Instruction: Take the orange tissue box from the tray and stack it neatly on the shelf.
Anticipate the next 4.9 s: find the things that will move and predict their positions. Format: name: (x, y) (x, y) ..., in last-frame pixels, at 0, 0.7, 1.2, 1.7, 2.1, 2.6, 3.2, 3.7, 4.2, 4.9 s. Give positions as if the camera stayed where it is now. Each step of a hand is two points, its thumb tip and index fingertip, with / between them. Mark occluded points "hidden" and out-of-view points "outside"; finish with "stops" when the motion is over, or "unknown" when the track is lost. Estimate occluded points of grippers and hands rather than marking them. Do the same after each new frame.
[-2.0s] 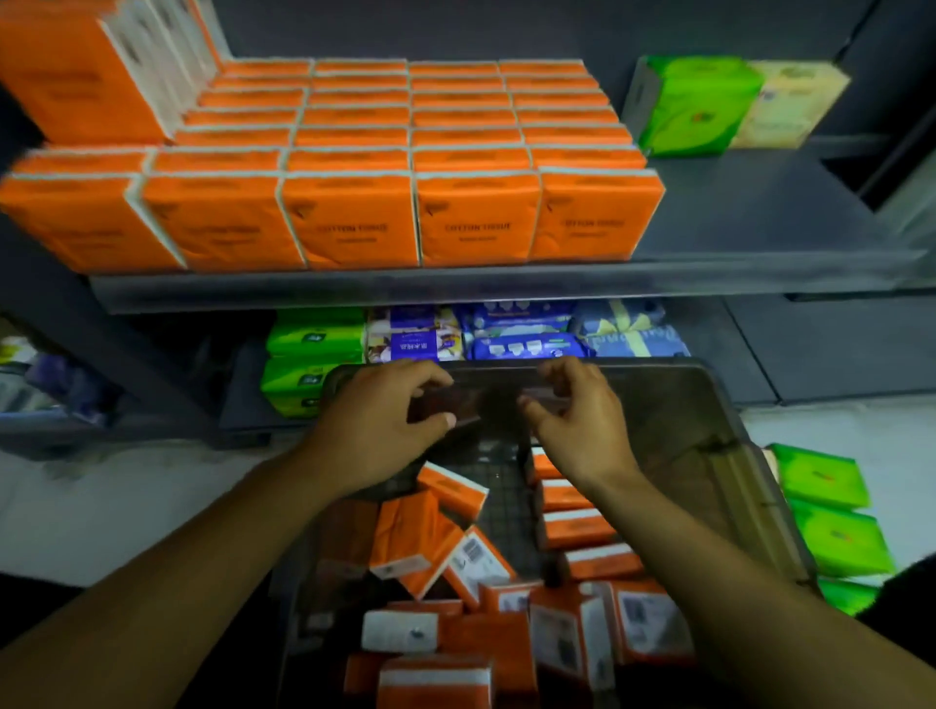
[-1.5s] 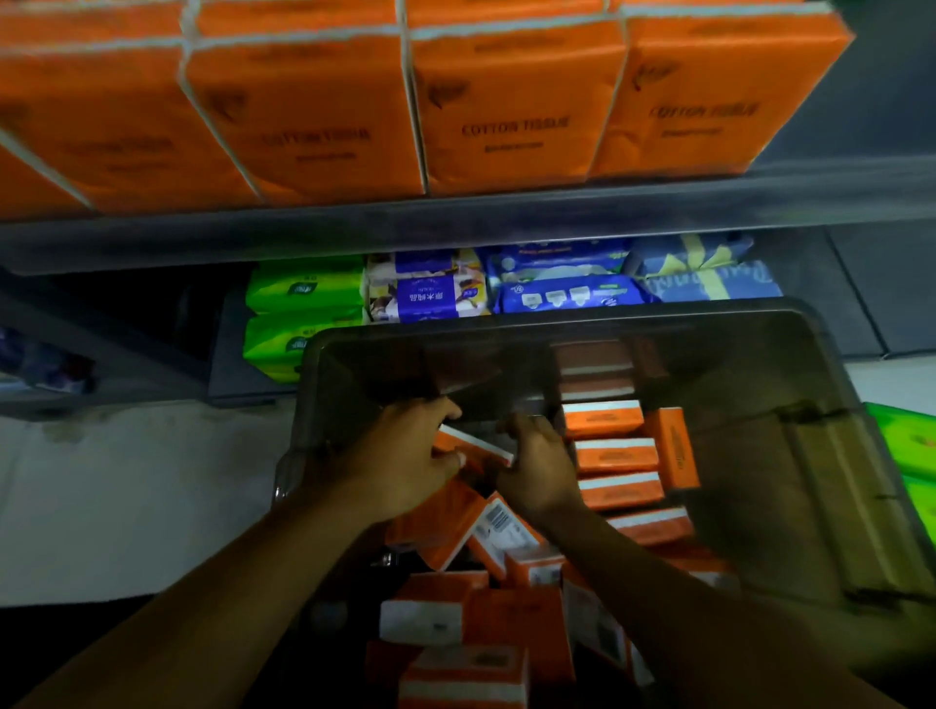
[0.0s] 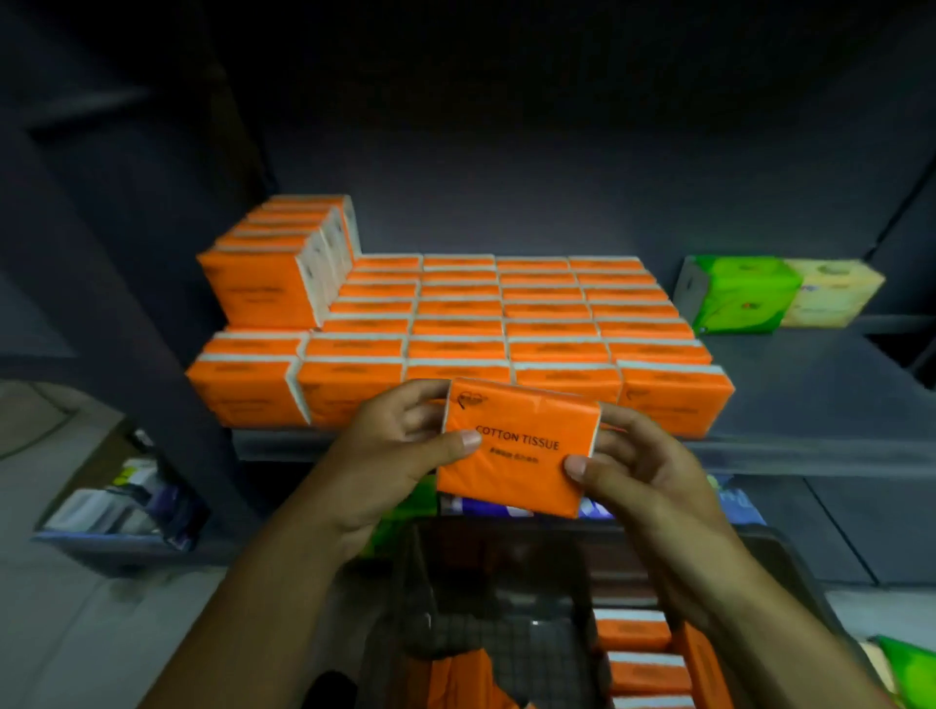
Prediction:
orange tissue pack: (518, 447) (272, 306) (260, 305) (255, 308) (248, 292) stops
orange tissue pack: (462, 681) (462, 681) (462, 681) (462, 681) (462, 681) (462, 681) (462, 681) (458, 683) (495, 594) (517, 416)
left hand: (476, 444)/(471, 391) (227, 302)/(209, 270) (238, 296)/(206, 273) (250, 303)/(203, 273) (248, 314)/(227, 285) (474, 464)/(466, 431) (496, 626)/(490, 593) (479, 572)/(473, 555) (492, 533)/(486, 515) (476, 453)/(470, 409)
right hand: (568, 471)/(573, 415) (287, 300)/(301, 264) (273, 308)/(296, 281) (265, 304)/(300, 261) (313, 330)/(337, 289) (480, 500)/(504, 463) (500, 659)/(518, 630) (467, 680)/(491, 663) (502, 616)/(506, 587) (520, 467)/(506, 425)

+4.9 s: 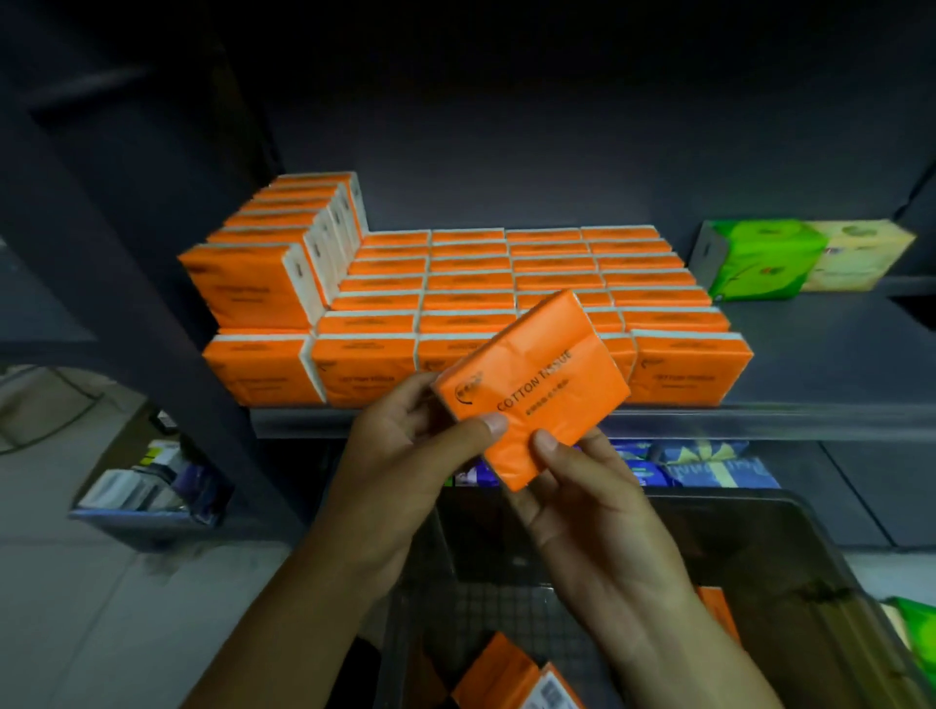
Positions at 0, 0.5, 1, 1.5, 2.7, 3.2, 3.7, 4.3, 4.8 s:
orange tissue pack: (532, 387) (385, 322) (294, 313) (242, 292) (234, 306) stops
left hand: (493, 425)/(484, 381) (322, 331)/(328, 288) (239, 312)/(226, 286) (233, 299)/(179, 265) (232, 314)/(190, 287) (433, 337)/(412, 294) (607, 528)/(591, 479) (641, 594)/(634, 572) (625, 610)/(619, 582)
right hand: (537, 437)/(521, 397) (438, 324)/(432, 288) (331, 315)/(338, 287) (263, 298)/(287, 266) (265, 316)/(306, 255) (441, 354)/(472, 303) (680, 521)/(702, 485) (678, 596)/(680, 573) (675, 608)/(663, 578)

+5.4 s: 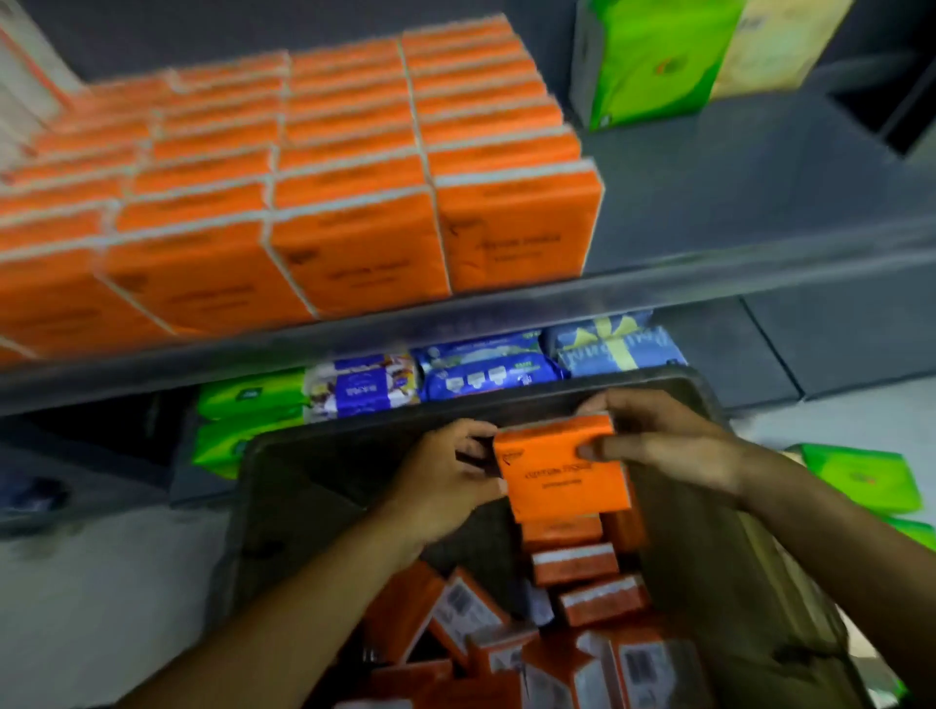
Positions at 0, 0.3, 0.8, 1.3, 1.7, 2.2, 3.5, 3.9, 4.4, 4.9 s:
orange tissue pack: (562, 468) (535, 461) (355, 189) outside outside (88, 18) (77, 9) stops
orange tissue pack: (629, 526) (629, 526) (629, 526) (629, 526) (629, 526) (629, 526) (629, 526) (629, 526) (608, 488) (599, 484)
left hand: (502, 488)/(501, 435) (443, 490)/(429, 410) (188, 171)/(146, 123) outside outside (56, 8)/outside (489, 293)/(482, 274) (597, 451)/(599, 435) (581, 476)/(575, 465) (557, 460)/(554, 449)
right hand: (587, 452)/(579, 430) (596, 440)/(575, 377) (422, 50)/(460, 54) outside outside (127, 6)/outside (562, 291)/(564, 296) (622, 456)/(620, 456) (597, 498)/(597, 469) (592, 472)/(602, 449)

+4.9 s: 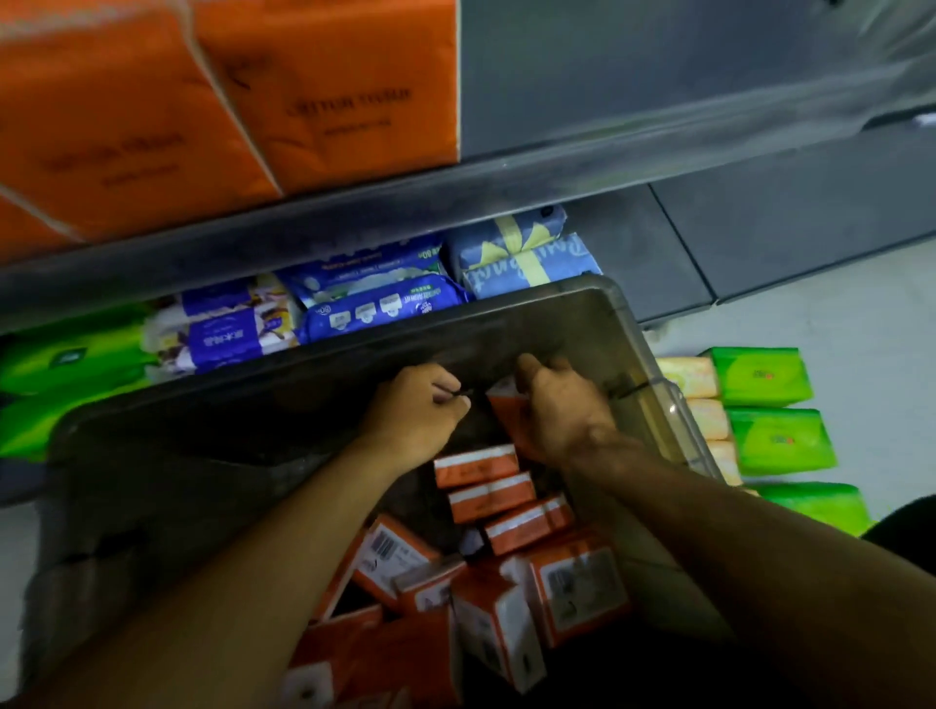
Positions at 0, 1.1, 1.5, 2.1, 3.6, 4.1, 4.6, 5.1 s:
orange tissue pack: (515, 415) hidden hidden outside outside stops

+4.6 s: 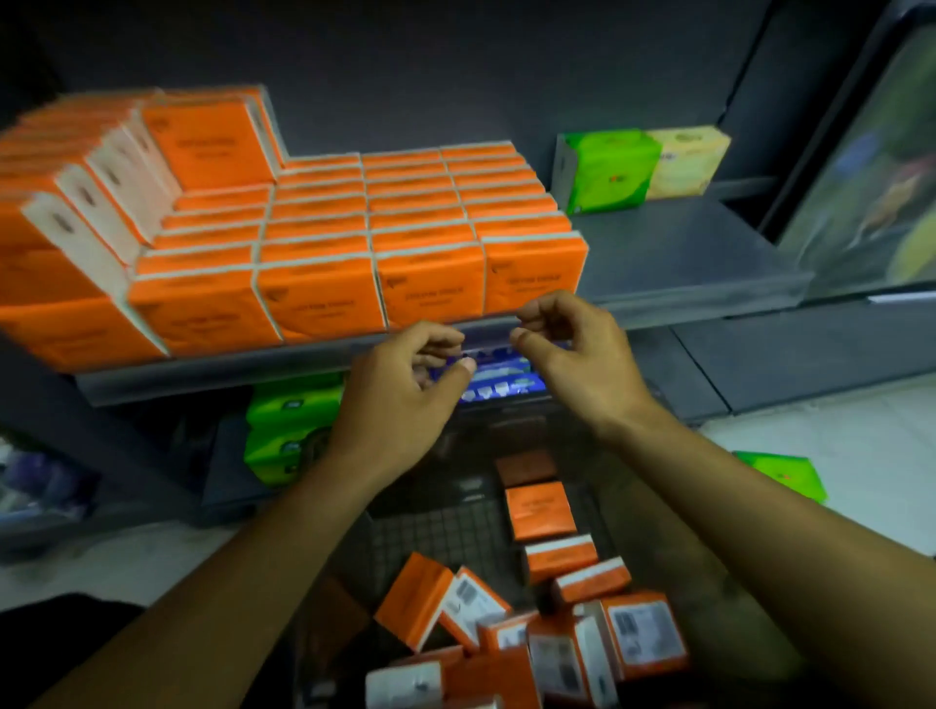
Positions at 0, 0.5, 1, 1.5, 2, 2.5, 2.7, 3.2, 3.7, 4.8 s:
orange tissue pack: (540, 510) (540, 510) (544, 503) (540, 501) (542, 451) (437, 248) (327, 172) (241, 148) (211, 143) (204, 149)
left hand: (470, 361)/(466, 341) (519, 463)/(514, 453) (530, 491)/(524, 492) (532, 493)/(526, 496) (509, 432)/(501, 424) (374, 213)/(364, 205) (263, 142)/(243, 121) (207, 126)/(158, 106) (209, 115)/(153, 107) (273, 170)/(233, 126)
right hand: (516, 330)/(519, 320) (562, 446)/(563, 445) (554, 485)/(556, 478) (557, 481)/(553, 485) (566, 440)/(573, 425) (476, 248)/(488, 215) (367, 163)/(380, 124) (270, 132)/(276, 104) (245, 138)/(247, 112) (305, 157)/(317, 111)

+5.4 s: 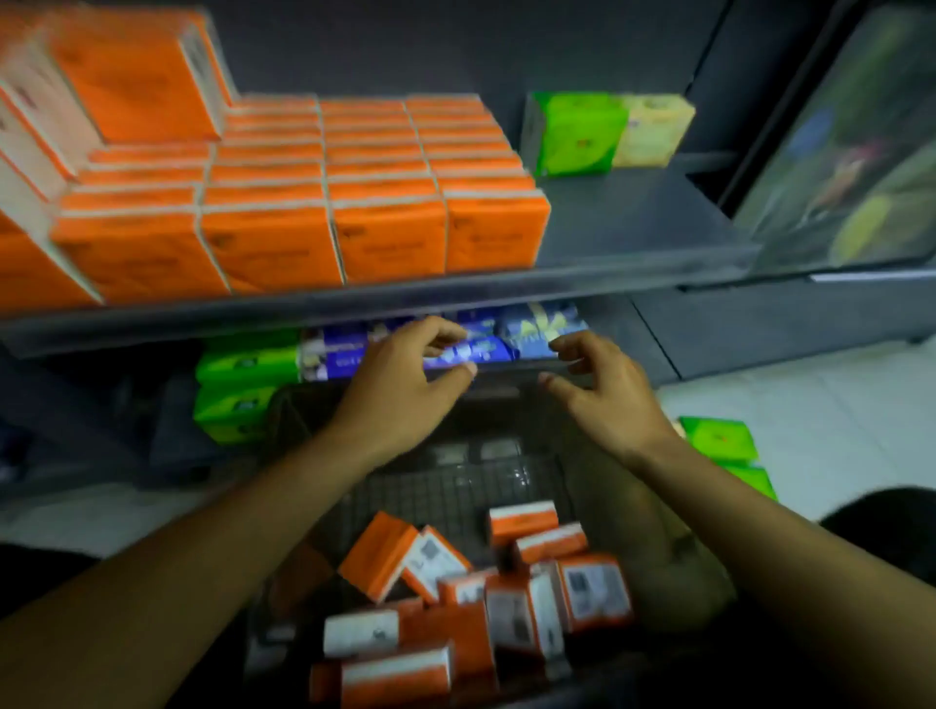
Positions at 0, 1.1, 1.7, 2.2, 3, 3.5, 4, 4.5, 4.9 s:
orange tissue pack: (522, 522) (520, 515) (505, 440) (426, 274) (138, 85) (122, 93) stops
left hand: (470, 369)/(466, 342) (506, 540)/(498, 505) (481, 445)/(484, 423) (374, 240)/(370, 227) (137, 82)/(79, 54) (143, 81)/(90, 61) (132, 70)/(87, 46) (270, 145)/(240, 88) (412, 306)/(402, 253)
right hand: (541, 375)/(552, 348) (544, 508)/(541, 488) (535, 446)/(526, 411) (488, 262)/(478, 226) (194, 74)/(182, 30) (177, 86)/(178, 58) (182, 79)/(201, 45) (307, 154)/(310, 105) (475, 335)/(481, 287)

